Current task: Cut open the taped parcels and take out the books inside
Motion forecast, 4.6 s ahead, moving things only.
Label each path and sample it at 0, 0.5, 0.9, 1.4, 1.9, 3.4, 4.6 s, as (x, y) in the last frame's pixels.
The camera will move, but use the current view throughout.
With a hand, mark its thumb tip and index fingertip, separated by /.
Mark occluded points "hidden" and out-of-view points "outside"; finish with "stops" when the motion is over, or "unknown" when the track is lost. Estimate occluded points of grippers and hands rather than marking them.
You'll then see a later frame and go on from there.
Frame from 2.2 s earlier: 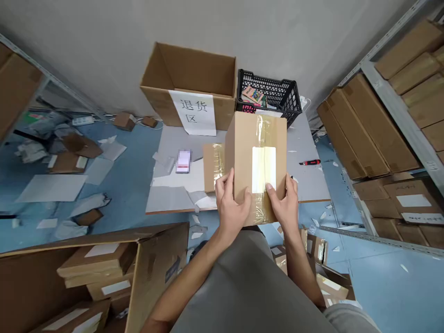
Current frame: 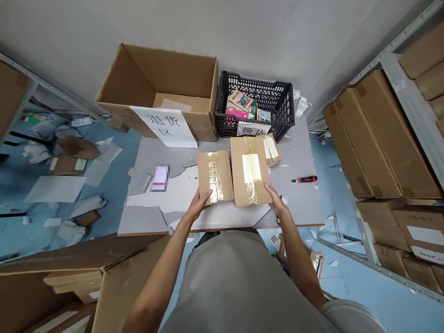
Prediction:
long taped cardboard parcel with white labels: (250, 170) (250, 154) (248, 154) (245, 183) (229, 208) (228, 222) (221, 215)
medium taped cardboard parcel: (215, 177) (215, 156) stops
left hand: (212, 189)/(206, 184) (211, 168)/(205, 163) (226, 184)/(222, 179) (226, 220)/(226, 207) (196, 235)/(204, 222) (199, 239)/(199, 229) (189, 225)/(193, 228)
right hand: (264, 183)/(258, 179) (262, 170)/(259, 163) unknown

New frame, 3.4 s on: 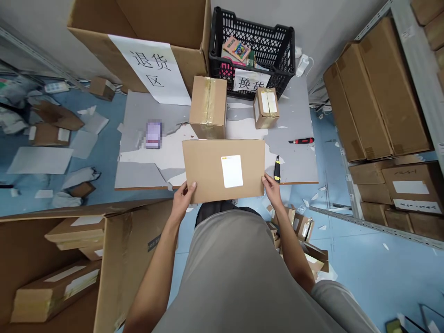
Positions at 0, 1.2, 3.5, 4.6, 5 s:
long taped cardboard parcel with white labels: (224, 170) (218, 166) (225, 166) (230, 162) (245, 161)
left hand: (196, 182)/(196, 179) (185, 176)/(189, 181) (190, 185)/(193, 182) (194, 166)/(186, 158) (255, 187)/(247, 159)
right hand: (263, 177)/(259, 171) (251, 199)/(252, 187) (263, 181)/(257, 178) (269, 161)/(266, 160) (291, 157)/(291, 169)

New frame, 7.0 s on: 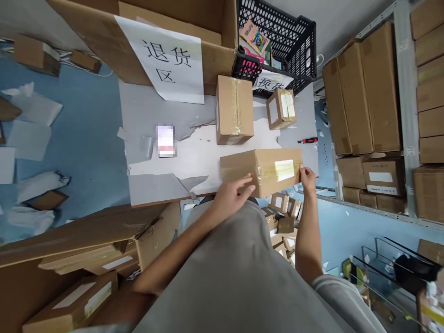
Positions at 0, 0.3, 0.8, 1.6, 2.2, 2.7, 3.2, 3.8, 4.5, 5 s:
long taped cardboard parcel with white labels: (262, 171) (261, 171) (255, 165) (261, 159) (261, 159) (259, 160) (256, 160) stops
medium taped cardboard parcel: (234, 110) (234, 110) (234, 110) (240, 109) (257, 104) stops
yellow and black utility knife: (292, 166) (292, 166) (292, 166) (292, 166) (293, 165) (294, 164) (304, 142) (239, 166) (249, 165) (275, 157)
left hand: (253, 187)/(253, 178) (254, 187)/(254, 177) (224, 168)/(215, 170) (247, 129)/(231, 121) (262, 121)/(249, 114) (243, 140)/(222, 123) (240, 166)/(227, 152) (234, 170)/(229, 154) stops
right hand: (299, 162)/(297, 170) (300, 163)/(297, 165) (287, 160)/(284, 160) (270, 121)/(283, 109) (274, 121)/(278, 113) (285, 164)/(289, 161) (295, 146)/(293, 141) (245, 164)/(237, 159) (250, 162)/(242, 160) (271, 158)/(263, 158)

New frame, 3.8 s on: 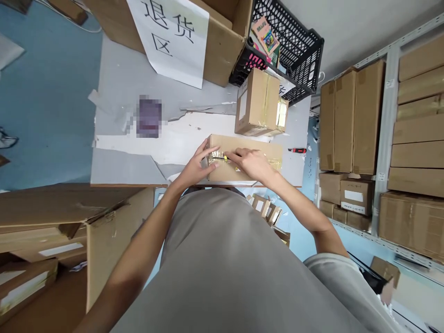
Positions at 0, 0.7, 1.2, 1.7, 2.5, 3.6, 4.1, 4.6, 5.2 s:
long taped cardboard parcel with white labels: (245, 158) (245, 158) (244, 156) (244, 158) (241, 158) (254, 161) (256, 163) (259, 160) (259, 159)
yellow and black utility knife: (226, 158) (237, 159) (266, 156) (287, 157) (303, 159) (318, 152) (301, 152) (250, 168) (242, 171)
left hand: (221, 164)/(219, 147) (221, 163)/(219, 145) (221, 162)/(218, 144) (223, 154)/(216, 144) (221, 149)/(209, 146) unknown
right hand: (233, 160)/(226, 154) (239, 158)/(231, 156) (261, 159)/(253, 158) (276, 160)/(268, 160) (289, 161)/(281, 158) (302, 156)/(298, 154) (296, 157)/(295, 152) (247, 177)/(242, 165) (240, 180)/(238, 166)

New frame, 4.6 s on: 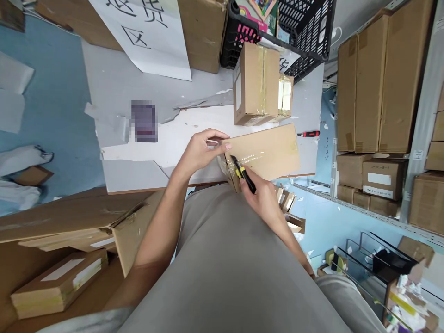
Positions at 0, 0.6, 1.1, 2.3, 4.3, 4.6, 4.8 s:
long taped cardboard parcel with white labels: (259, 156) (259, 155) (258, 155) (258, 165) (232, 156) (217, 156) (226, 156)
yellow and black utility knife: (243, 174) (236, 177) (236, 177) (237, 192) (286, 161) stops
left hand: (235, 145)/(230, 140) (235, 145)/(230, 139) (234, 144)/(230, 139) (230, 144)/(234, 141) (228, 146)/(212, 128) (234, 147)/(218, 119) (275, 158)/(277, 146)
right hand: (244, 180)/(239, 166) (237, 183)/(236, 166) (237, 185)/(237, 168) (236, 199)/(238, 186) (286, 162)/(283, 156) (285, 162)/(278, 155) (285, 166)/(282, 152)

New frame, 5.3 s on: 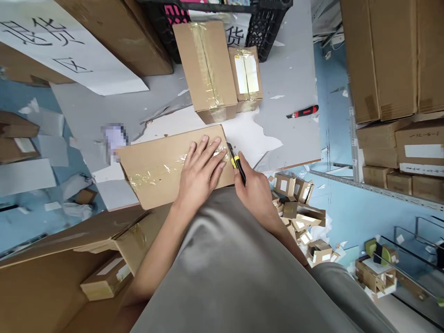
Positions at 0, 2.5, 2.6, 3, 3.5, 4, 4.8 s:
long taped cardboard parcel with white labels: (176, 166) (226, 162) (226, 164) (226, 158) stops
yellow and black utility knife: (237, 164) (277, 144) (278, 144) (200, 177) (194, 173) (192, 173) (190, 173)
right hand: (237, 171)/(237, 151) (271, 147)/(273, 142) (269, 147)/(273, 140) (198, 181)/(198, 168) (193, 179)/(191, 166) (204, 174)/(189, 165) (201, 174)/(186, 167)

